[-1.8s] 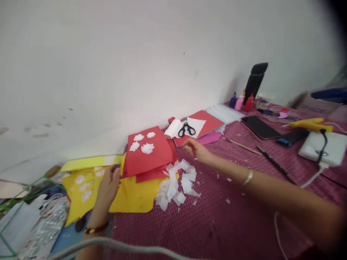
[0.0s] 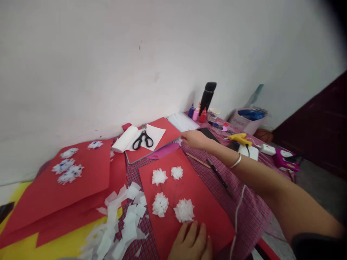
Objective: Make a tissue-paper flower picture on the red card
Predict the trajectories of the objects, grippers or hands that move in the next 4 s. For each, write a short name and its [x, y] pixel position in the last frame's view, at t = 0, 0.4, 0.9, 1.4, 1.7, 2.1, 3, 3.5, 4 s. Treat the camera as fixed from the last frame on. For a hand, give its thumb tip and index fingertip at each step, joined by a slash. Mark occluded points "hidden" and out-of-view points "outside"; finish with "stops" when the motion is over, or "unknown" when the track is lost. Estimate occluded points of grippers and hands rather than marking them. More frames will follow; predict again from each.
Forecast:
wooden-handled paintbrush: [198, 160] [195, 157] [198, 147] [239, 141] [267, 143] [269, 143] hidden hidden [237, 123]
thin red paintbrush: [179, 139] [196, 140] stops
left hand: [209, 242]/[212, 238] [206, 252]/[209, 240] [209, 250]/[206, 240] [223, 252]/[219, 242] [223, 232]/[224, 239] [226, 232]/[226, 240] unknown
right hand: [185, 138]/[183, 139] [201, 161]/[200, 160] [205, 150]/[198, 147] [251, 130]/[250, 136] [284, 134]/[286, 140] [284, 133]/[283, 138] [235, 120]/[236, 119] unknown

